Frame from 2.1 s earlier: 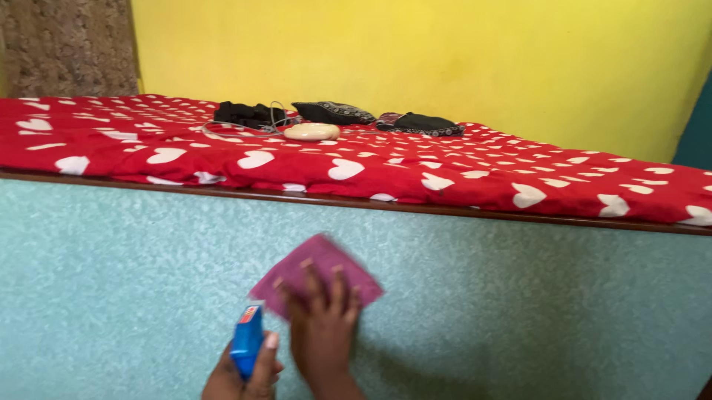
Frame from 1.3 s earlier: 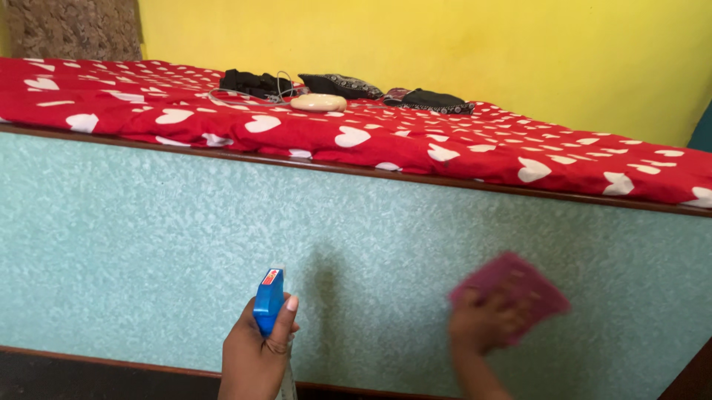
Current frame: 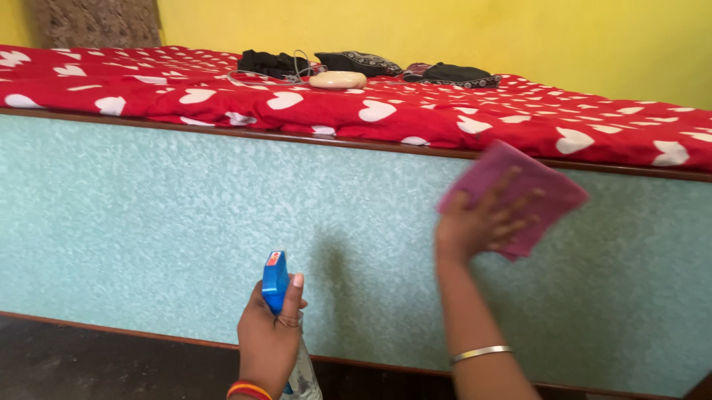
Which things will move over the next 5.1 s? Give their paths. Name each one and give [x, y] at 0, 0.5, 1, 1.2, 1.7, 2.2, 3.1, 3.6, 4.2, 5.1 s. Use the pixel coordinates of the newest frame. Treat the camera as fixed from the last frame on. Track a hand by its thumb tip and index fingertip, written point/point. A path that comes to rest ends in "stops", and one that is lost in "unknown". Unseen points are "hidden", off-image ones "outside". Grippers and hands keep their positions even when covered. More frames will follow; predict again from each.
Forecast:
pink cleaning cloth: [512, 200] [281, 244] [550, 276] [585, 299] [373, 195] [329, 229] [614, 249] [277, 242] [471, 214] [371, 272]
clear spray bottle with blue nozzle: [275, 292] [277, 299] [285, 290] [283, 293] [270, 296] [274, 295] [291, 293] [271, 294] [275, 287] [280, 291]
left hand: [300, 278]/[293, 294] [304, 279]/[291, 287] [309, 277]/[301, 290] [307, 275]/[299, 288] [292, 282]/[280, 291] [298, 282]/[286, 289] [314, 281]/[300, 284] [294, 282]/[273, 277] [299, 274]/[282, 279] [306, 278]/[291, 285]
right hand: [467, 193]/[518, 171] [269, 278]/[253, 251] [505, 278]/[548, 256] [559, 279]/[612, 282] [341, 222]/[345, 184] [317, 263]/[305, 232] [589, 229]/[620, 239] [260, 284]/[250, 250] [432, 241]/[454, 202] [349, 302]/[352, 269]

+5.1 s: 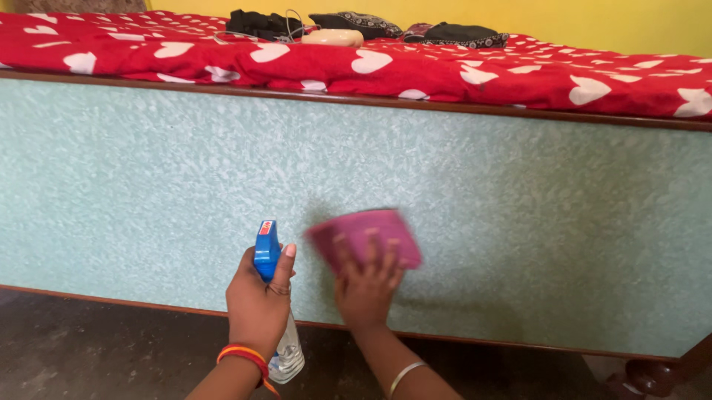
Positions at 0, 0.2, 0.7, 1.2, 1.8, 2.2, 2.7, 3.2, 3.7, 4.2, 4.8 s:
pink cleaning cloth: [364, 242] [328, 271] [535, 271] [492, 243] [347, 256] [581, 246] [498, 211] [356, 259] [638, 230] [548, 159] [322, 262]
clear spray bottle with blue nozzle: [266, 261] [268, 263] [267, 261] [261, 260] [263, 262] [268, 257] [289, 257] [297, 257] [304, 255] [306, 251] [276, 259]
left hand: [292, 247]/[278, 255] [295, 250]/[279, 264] [291, 248]/[279, 265] [287, 247]/[274, 266] [291, 251]/[277, 268] [294, 244]/[281, 260] [315, 244]/[302, 260] [324, 245]/[311, 255] [331, 242]/[319, 253] [332, 240]/[320, 250] [304, 247]/[288, 265]
right hand: [342, 273]/[344, 239] [327, 298]/[309, 282] [501, 294]/[515, 261] [460, 271]/[475, 237] [355, 278]/[334, 269] [537, 249]/[584, 235] [449, 228]/[481, 190] [361, 287]/[343, 266] [602, 224]/[661, 216] [482, 161]/[539, 138] [334, 291]/[317, 277]

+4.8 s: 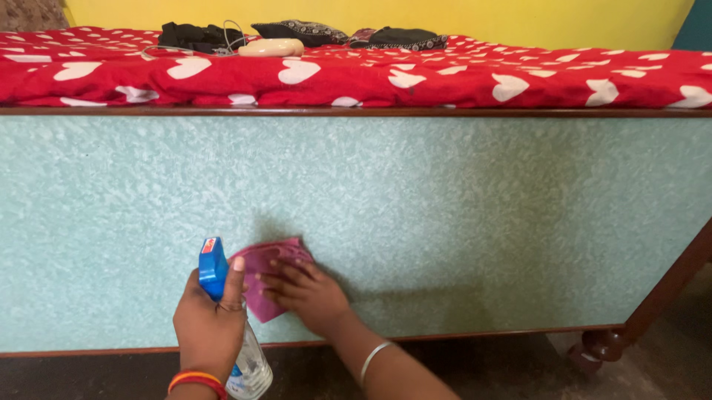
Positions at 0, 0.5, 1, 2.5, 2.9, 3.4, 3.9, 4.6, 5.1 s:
pink cleaning cloth: [270, 276] [515, 223] [476, 226] [432, 235] [274, 221] [422, 204] [504, 189] [241, 204] [469, 159]
clear spray bottle with blue nozzle: [212, 279] [199, 274] [208, 274] [230, 274] [212, 279] [210, 272] [231, 271] [218, 320] [220, 300]
left hand: [242, 262]/[228, 283] [226, 256]/[220, 273] [234, 257]/[224, 277] [256, 259]/[247, 270] [241, 262]/[230, 278] [238, 254]/[229, 270] [256, 256]/[248, 269] [241, 306]/[211, 319] [243, 287]/[221, 302]
right hand: [286, 303]/[266, 292] [474, 254]/[499, 219] [434, 247]/[465, 217] [409, 263]/[418, 227] [263, 251]/[234, 228] [395, 231]/[409, 189] [470, 186]/[523, 171] [239, 240]/[213, 204] [428, 178]/[470, 142]

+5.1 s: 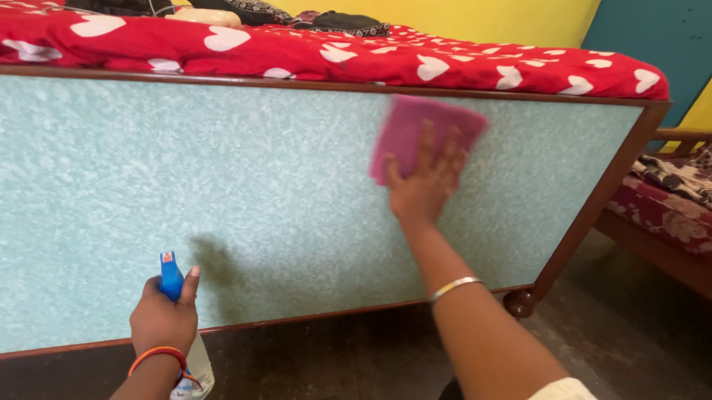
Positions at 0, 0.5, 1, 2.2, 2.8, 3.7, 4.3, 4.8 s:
pink cleaning cloth: [426, 142] [471, 198] [248, 227] [500, 230] [435, 134] [429, 183] [449, 190] [276, 194]
clear spray bottle with blue nozzle: [171, 286] [192, 230] [206, 244] [220, 246] [219, 244] [217, 247] [207, 241] [169, 250]
left hand: [198, 271]/[173, 288] [224, 216]/[210, 227] [236, 234]/[214, 246] [249, 233]/[234, 242] [249, 233]/[233, 244] [248, 237]/[231, 245] [239, 230]/[217, 244] [202, 236]/[178, 254]
right hand: [388, 160]/[428, 126] [445, 190]/[492, 186] [250, 259]/[221, 237] [499, 212]/[518, 213] [395, 160]/[414, 121] [406, 218]/[402, 175] [412, 221]/[423, 179] [263, 234]/[236, 196]

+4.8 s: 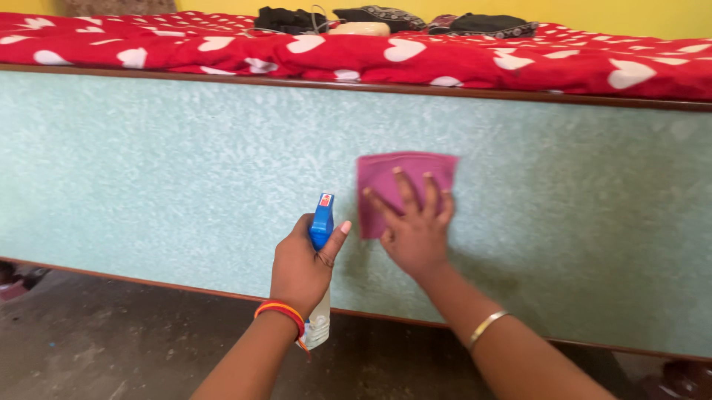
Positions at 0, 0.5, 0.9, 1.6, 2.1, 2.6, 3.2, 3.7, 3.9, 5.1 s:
pink cleaning cloth: [405, 194] [324, 209] [457, 196] [512, 161] [314, 162] [348, 180] [627, 227] [442, 185] [340, 204] [585, 253]
clear spray bottle with blue nozzle: [320, 231] [253, 239] [199, 232] [205, 236] [235, 245] [231, 244] [268, 238] [286, 241] [282, 241] [329, 242]
left hand: [348, 224]/[325, 236] [282, 231]/[260, 244] [231, 222]/[217, 239] [233, 226]/[217, 241] [260, 234]/[243, 251] [259, 233]/[245, 249] [296, 228]/[279, 241] [312, 231]/[292, 244] [309, 234]/[289, 249] [355, 236]/[336, 250]
right hand: [388, 230]/[370, 193] [333, 238]/[309, 217] [441, 232]/[430, 192] [455, 178]/[493, 140] [301, 205]/[283, 168] [339, 216]/[321, 185] [582, 213]/[644, 202] [395, 207]/[409, 170] [326, 236]/[317, 210] [531, 263]/[578, 237]

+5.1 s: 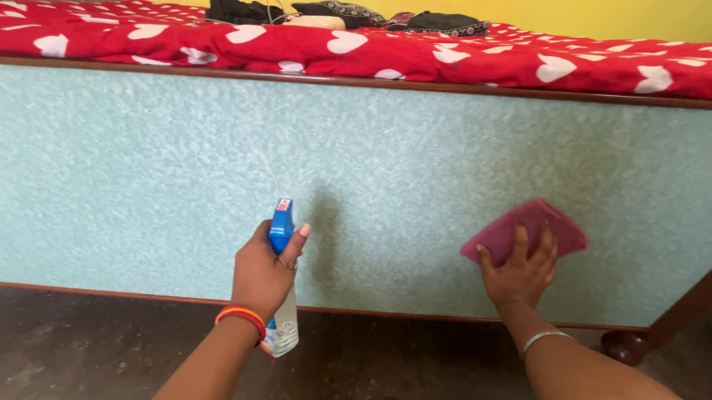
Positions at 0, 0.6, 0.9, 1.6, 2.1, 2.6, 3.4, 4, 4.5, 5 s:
pink cleaning cloth: [525, 236] [278, 203] [307, 181] [579, 183] [330, 126] [260, 227] [536, 223] [273, 249] [320, 148] [565, 241]
clear spray bottle with blue nozzle: [280, 236] [261, 236] [257, 235] [257, 229] [220, 234] [203, 242] [218, 232] [196, 241] [197, 241] [209, 235]
left hand: [307, 228]/[289, 244] [289, 227]/[268, 239] [285, 226]/[267, 240] [284, 219]/[268, 234] [249, 220]/[231, 232] [230, 231]/[211, 233] [247, 218]/[229, 236] [226, 229]/[207, 246] [226, 226]/[209, 246] [237, 222]/[221, 241]
right hand: [479, 248]/[519, 222] [273, 247]/[260, 221] [301, 222]/[290, 185] [541, 167]/[598, 163] [292, 165]/[294, 111] [260, 267]/[248, 242] [483, 212]/[540, 205] [270, 288]/[245, 266] [297, 190]/[291, 141] [550, 213]/[589, 221]

